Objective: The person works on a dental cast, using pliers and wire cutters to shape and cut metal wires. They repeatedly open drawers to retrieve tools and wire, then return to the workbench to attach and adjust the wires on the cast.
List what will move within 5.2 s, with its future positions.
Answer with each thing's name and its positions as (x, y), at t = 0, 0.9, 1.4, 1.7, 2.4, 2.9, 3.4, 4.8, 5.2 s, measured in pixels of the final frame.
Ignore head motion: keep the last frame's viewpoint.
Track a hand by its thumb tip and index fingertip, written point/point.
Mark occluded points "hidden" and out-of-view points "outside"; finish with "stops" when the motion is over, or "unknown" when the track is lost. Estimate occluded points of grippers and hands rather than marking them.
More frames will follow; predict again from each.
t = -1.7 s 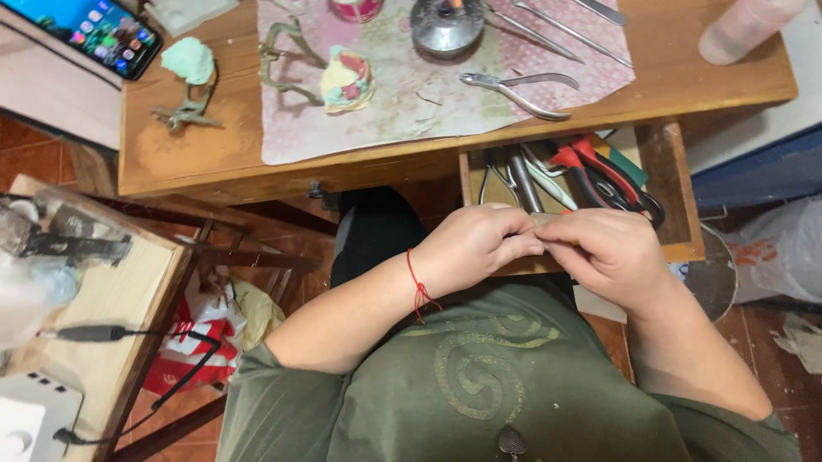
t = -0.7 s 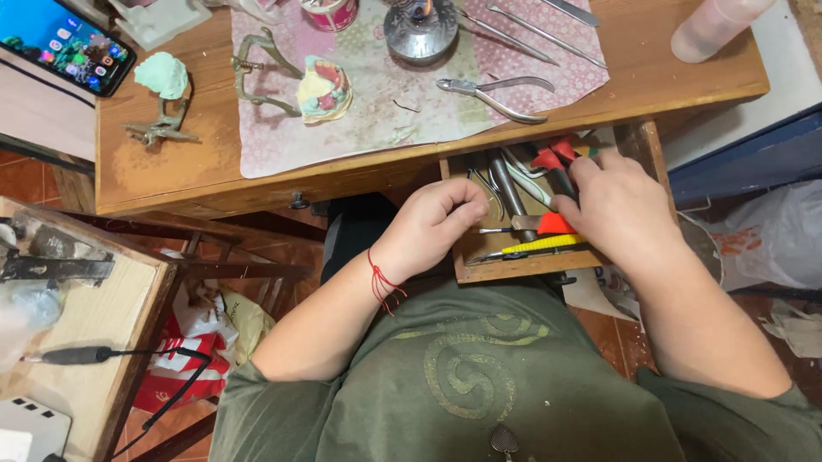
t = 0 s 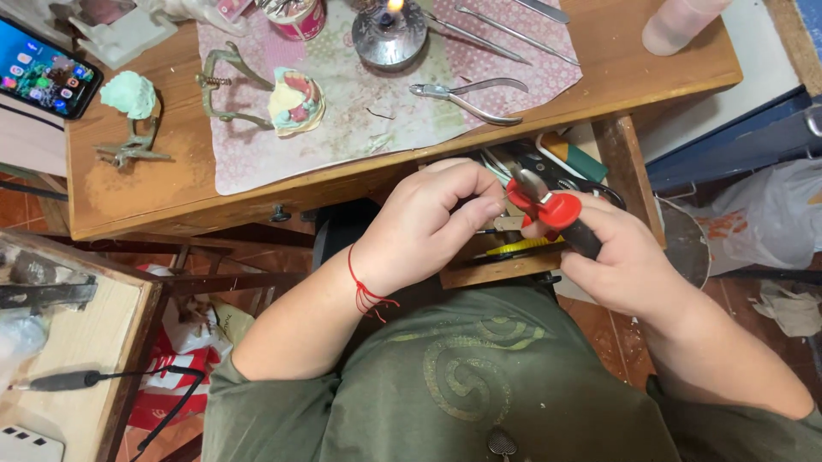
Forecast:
red and black wire cutters: (552, 212) (549, 212) (570, 197) (555, 190) hidden hidden hidden hidden hidden
silver bending pliers: (466, 96) (466, 96) (466, 96) (466, 96) (466, 96) (470, 101) (409, 182) (346, 219) (365, 210)
wooden tool drawer: (546, 212) (546, 212) (546, 212) (546, 212) (502, 165) (422, 136) stops
small wire clasp: (505, 200) (506, 185) (530, 174) (471, 188) (347, 218) (342, 189) (327, 189) (334, 218) (344, 201)
left hand: (498, 201)/(488, 214) (500, 191)/(489, 199) (527, 183)/(512, 188) (488, 192)/(482, 197) (344, 216)/(345, 229) (337, 192)/(341, 204) (323, 187)/(335, 198) (310, 215)/(317, 232) (319, 218)/(314, 193)
right hand: (573, 256)/(531, 234) (574, 251)/(535, 221) (548, 214)/(547, 189) (554, 219)/(556, 183) (557, 189)/(586, 138) (492, 133)/(499, 103) (408, 188)/(422, 199) (330, 216)/(351, 232) (356, 204)/(359, 224)

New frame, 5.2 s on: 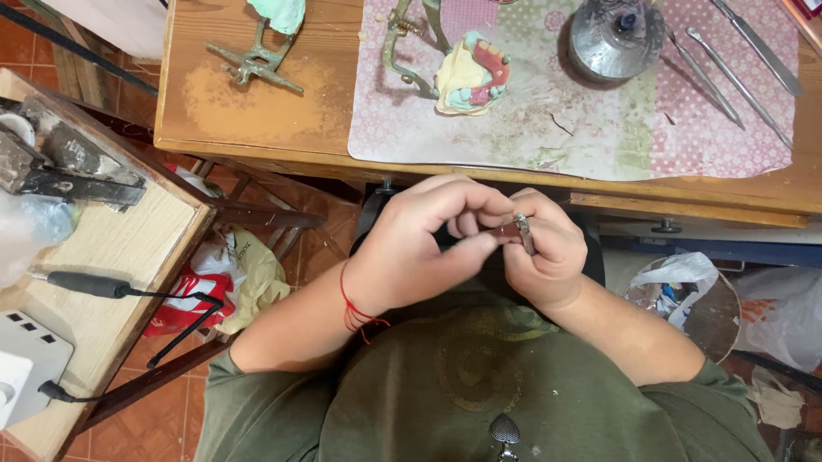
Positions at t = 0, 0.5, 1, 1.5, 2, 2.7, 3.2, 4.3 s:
silver bending pliers: (525, 235) (529, 237) (530, 237) (516, 231) (511, 237) (535, 261) (760, 148) outside
pointed metal wax spatula: (706, 80) (706, 80) (706, 80) (706, 80) (706, 80) (706, 80) (706, 80) (737, 54)
small wire clasp: (512, 221) (522, 219) (522, 224) (504, 211) (493, 214) (517, 250) (490, 152) (455, 39)
left hand: (494, 238)/(505, 213) (512, 222)/(520, 211) (522, 230)/(525, 209) (495, 207)/(505, 208) (481, 209)/(493, 215) (511, 242)/(514, 252) (490, 153)/(480, 154) (449, 38)/(447, 35)
right hand: (507, 219)/(500, 241) (511, 219)/(503, 236) (514, 219)/(504, 238) (512, 222)/(501, 235) (505, 246)/(483, 260) (512, 288)/(525, 307) (771, 147)/(736, 155) (727, 47)/(726, 45)

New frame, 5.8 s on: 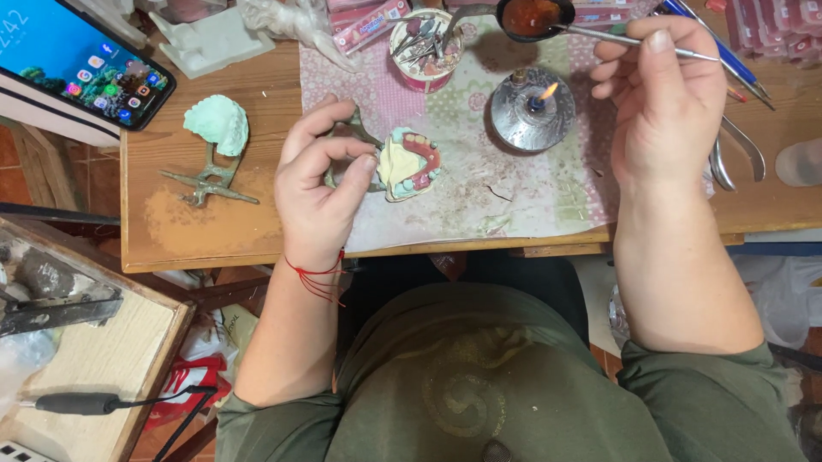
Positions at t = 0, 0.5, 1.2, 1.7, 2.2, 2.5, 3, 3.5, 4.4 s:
pointed metal wax spatula: (637, 42) (511, 185) (459, 224) (524, 240) (627, 53) (580, 151) (457, 229) (455, 237) (502, 236)
right hand: (654, 34)/(639, 34) (540, 198)/(524, 183) (469, 247)/(459, 231) (508, 231)/(490, 219) (645, 48)/(630, 42) (608, 143)/(569, 154) (462, 251)/(452, 234) (463, 253)/(450, 241) (500, 236)/(481, 223)

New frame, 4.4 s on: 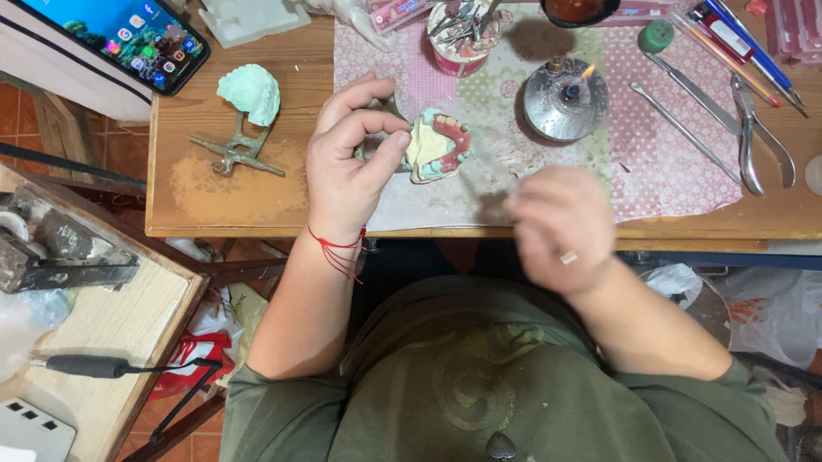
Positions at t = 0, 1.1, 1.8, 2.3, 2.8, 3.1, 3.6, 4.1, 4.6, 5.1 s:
pointed metal wax spatula: (533, 218) (696, 112) (649, 139) stops
small wire clasp: (411, 130) (406, 124) (457, 160) (476, 150) (463, 163) (462, 167) (466, 174) (460, 164) stops
left hand: (404, 131)/(405, 129) (399, 126)/(399, 121) (456, 168)/(455, 160) (466, 180)/(468, 161) (457, 165)/(457, 158) (455, 170)/(457, 162) (451, 178)/(458, 171) (443, 175)/(441, 154) (447, 172)/(448, 160) (447, 169)/(448, 158)
right hand: (528, 220)/(510, 206) (686, 136)/(693, 87) (501, 189)/(509, 176) (502, 140)/(492, 142) (466, 161)/(469, 168) (465, 178)/(486, 147) (469, 175)/(469, 181) (467, 171)/(465, 179) (471, 166)/(471, 176) (471, 163)/(467, 138)

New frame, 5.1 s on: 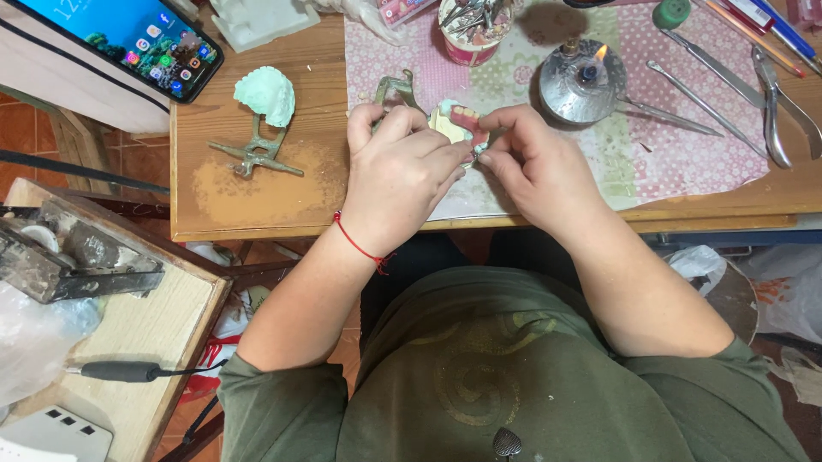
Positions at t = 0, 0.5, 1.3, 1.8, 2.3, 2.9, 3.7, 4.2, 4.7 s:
red and black wire cutters: hidden hidden hidden hidden hidden hidden hidden (659, 239) (695, 262)
wooden tool drawer: (685, 225) (685, 225) (685, 225) (685, 225) (685, 225) (685, 225) (684, 286) (671, 302) (671, 302)
wooden drawer of wire and supplies: hidden hidden hidden hidden hidden hidden (438, 270) (416, 318) (410, 381)
left hand: (466, 161)/(467, 149) (465, 160)/(467, 151) (464, 159)/(467, 152) (465, 161)/(466, 154) (458, 175)/(467, 145) (361, 187)/(339, 210) (411, 270)/(402, 243) (421, 343)/(413, 325) (372, 364)/(374, 351)
right hand: (489, 154)/(484, 129) (479, 154)/(475, 141) (482, 157)/(480, 143) (482, 158)/(480, 147) (481, 161)/(477, 144) (714, 207)/(704, 230) (679, 367)/(658, 343) (669, 281)/(692, 257) (688, 291)/(705, 287)

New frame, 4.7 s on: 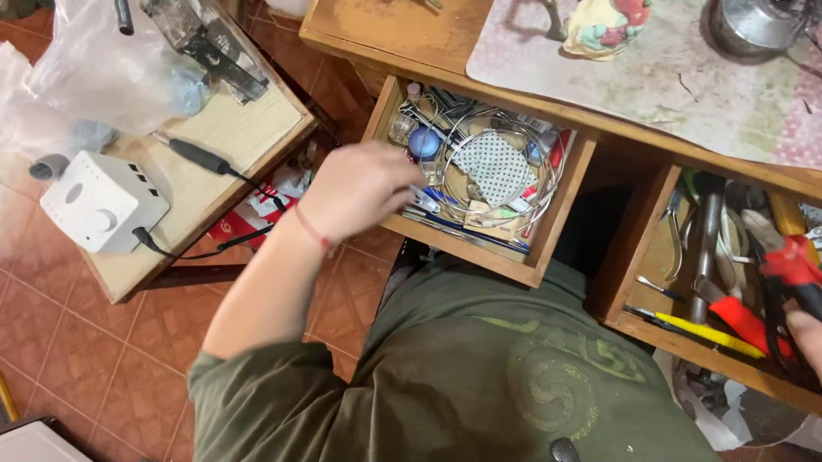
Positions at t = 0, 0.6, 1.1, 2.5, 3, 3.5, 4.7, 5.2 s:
red and black wire cutters: (789, 263) (735, 245) (662, 61) (665, 60) (552, 177) (548, 175) (541, 165) (533, 176)
coil of steel wire: (498, 167) (487, 169) (529, 160) (520, 161) (499, 173) (499, 176) (484, 175) (485, 175)
left hand: (418, 207)/(425, 197) (417, 127)/(417, 132) (454, 102)/(453, 102) (451, 139)/(456, 114) (456, 147)/(460, 131) (481, 155)/(492, 141) (447, 165)/(457, 127) (469, 186)/(489, 142)
right hand: (766, 289)/(787, 295) (731, 293)/(732, 255) (624, 128)/(620, 112) (613, 118)/(612, 107) (524, 202)/(540, 194) (527, 198)/(547, 195) (560, 199)/(541, 189) (567, 210)/(524, 186)

